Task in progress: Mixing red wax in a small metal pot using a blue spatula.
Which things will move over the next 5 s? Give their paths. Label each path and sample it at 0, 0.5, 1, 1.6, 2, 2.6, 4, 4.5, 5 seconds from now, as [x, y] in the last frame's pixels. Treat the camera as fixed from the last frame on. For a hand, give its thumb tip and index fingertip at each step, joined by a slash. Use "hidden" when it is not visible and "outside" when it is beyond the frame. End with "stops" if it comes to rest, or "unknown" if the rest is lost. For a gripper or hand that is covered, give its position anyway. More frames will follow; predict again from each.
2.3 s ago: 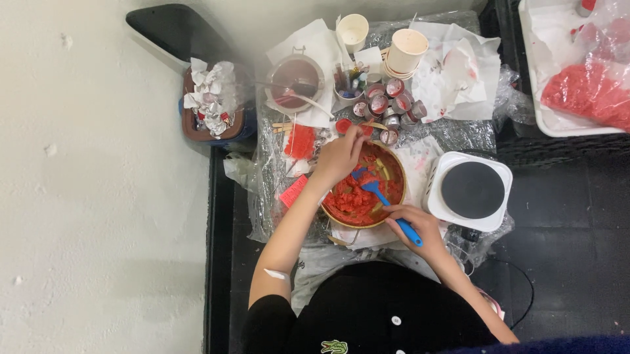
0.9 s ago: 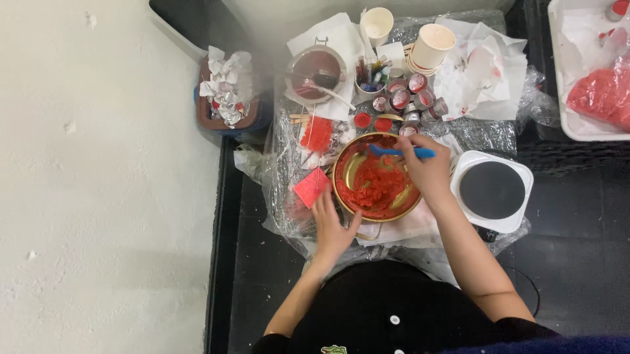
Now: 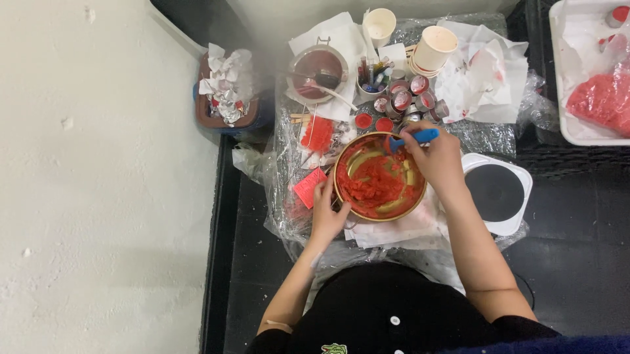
blue spatula: [411, 140] [375, 144] [380, 141] [407, 165] [424, 176] [415, 142] [456, 186] [453, 210] [454, 210]
left hand: [349, 203]/[330, 170] [343, 195]/[332, 163] [345, 195]/[329, 165] [337, 197]/[333, 178] [367, 230]/[360, 219] [390, 239]/[395, 230] [403, 238]/[405, 227] [382, 155]/[388, 149] [356, 160]/[356, 155]
right hand: [404, 135]/[407, 130] [368, 150]/[368, 146] [375, 140]/[377, 137] [407, 163]/[404, 161] [420, 175]/[417, 176] [410, 144]/[410, 137] [446, 182]/[453, 178] [442, 207]/[447, 204] [445, 208]/[449, 203]

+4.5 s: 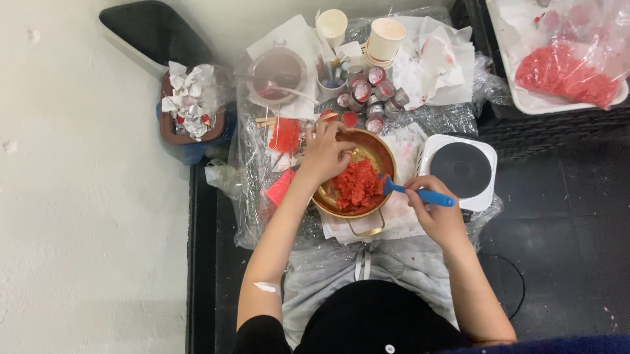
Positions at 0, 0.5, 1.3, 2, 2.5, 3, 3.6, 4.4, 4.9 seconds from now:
blue spatula: [417, 193] [418, 193] [411, 160] [386, 137] [351, 134] [325, 157] [355, 150] [401, 152] [394, 139]
left hand: [348, 155]/[353, 149] [324, 162]/[323, 157] [314, 165]/[286, 144] [318, 182]/[299, 177] [316, 183]/[298, 175] [308, 179]/[293, 162] [308, 184]/[299, 176] [317, 201]/[302, 198] [327, 221]/[310, 199]
right hand: [407, 192]/[411, 188] [410, 192]/[412, 187] [398, 161]/[410, 155] [376, 139]/[383, 132] [348, 140]/[347, 134] [323, 161]/[317, 156] [351, 151]/[348, 149] [399, 145]/[399, 147] [379, 140]/[389, 137]

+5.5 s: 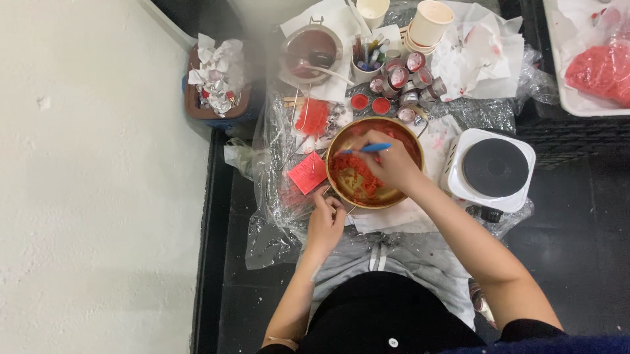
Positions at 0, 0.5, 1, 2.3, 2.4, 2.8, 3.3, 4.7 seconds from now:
blue spatula: [364, 149] [360, 156] [376, 138] [369, 187] [391, 171] [401, 185] [453, 179] [394, 135]
left hand: [340, 208]/[326, 188] [329, 199]/[323, 177] [335, 206]/[325, 174] [332, 207]/[322, 176] [334, 207]/[322, 177] [351, 215]/[328, 199] [378, 241]/[378, 232] [340, 186]/[334, 167]
right hand: [357, 155]/[360, 148] [354, 164]/[356, 159] [365, 141]/[371, 138] [357, 194]/[358, 187] [378, 176]/[384, 170] [397, 193]/[399, 186] [440, 173]/[450, 172] [381, 138]/[386, 130]

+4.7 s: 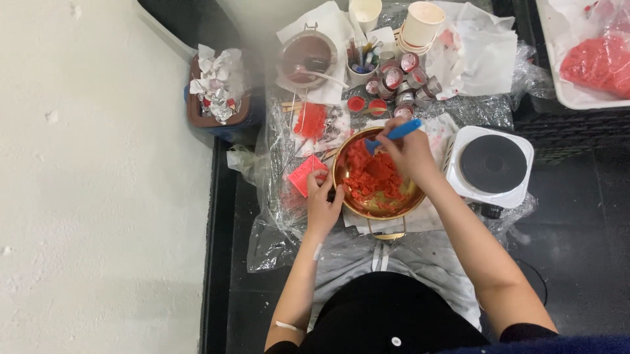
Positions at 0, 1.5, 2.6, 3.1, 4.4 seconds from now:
blue spatula: [393, 136] [373, 168] [425, 189] [414, 184] [399, 197]
right hand: [380, 139]/[385, 131] [371, 170]/[371, 170] [417, 181]/[409, 188] [411, 185]/[415, 178] [393, 201]/[399, 200]

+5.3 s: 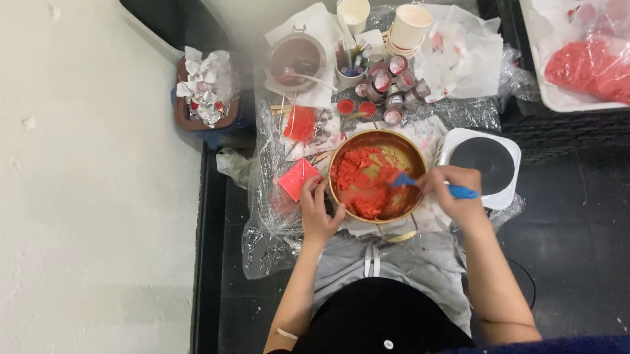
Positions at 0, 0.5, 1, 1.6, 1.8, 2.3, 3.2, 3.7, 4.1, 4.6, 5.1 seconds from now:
blue spatula: [433, 186] [455, 203] [401, 192] [464, 196] [438, 195] [437, 196] [383, 193] [393, 200] [392, 210] stops
left hand: [343, 204]/[325, 180] [348, 204]/[322, 177] [352, 207]/[328, 178] [353, 207]/[336, 184] [353, 207]/[336, 183] [349, 203]/[336, 182] [351, 204]/[338, 181] [310, 172]/[300, 161] [303, 165]/[297, 162] [375, 198]/[371, 194] [374, 194]/[372, 192]
right hand: [432, 172]/[424, 186] [453, 191]/[450, 209] [397, 192]/[396, 191] [470, 179]/[456, 199] [437, 182]/[432, 198] [444, 176]/[435, 189] [381, 214]/[377, 179] [413, 222]/[399, 194] [457, 151]/[425, 138] [428, 157]/[404, 147] [425, 161]/[396, 150]

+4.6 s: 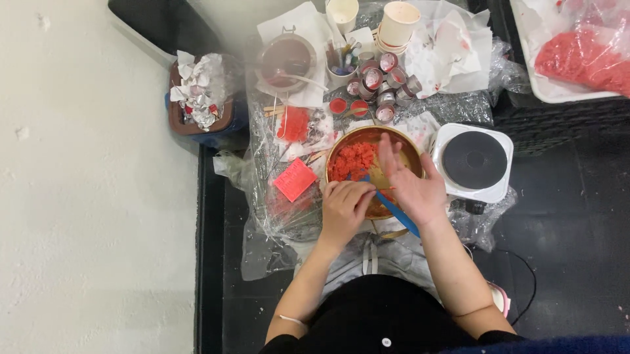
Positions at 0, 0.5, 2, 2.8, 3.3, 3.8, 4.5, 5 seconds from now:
left hand: [373, 193]/[370, 189] [372, 189]/[370, 187] [380, 193]/[376, 188] [366, 202]/[363, 199] [325, 189]/[321, 186] [320, 173]/[312, 159] [333, 182]/[328, 173] [333, 183]/[327, 174]
right hand: [426, 151]/[402, 141] [424, 155]/[394, 144] [387, 183]/[383, 180] [407, 156]/[404, 153] [393, 174]/[391, 169] [426, 220]/[420, 193] [420, 216]/[419, 192] [424, 211]/[414, 188]

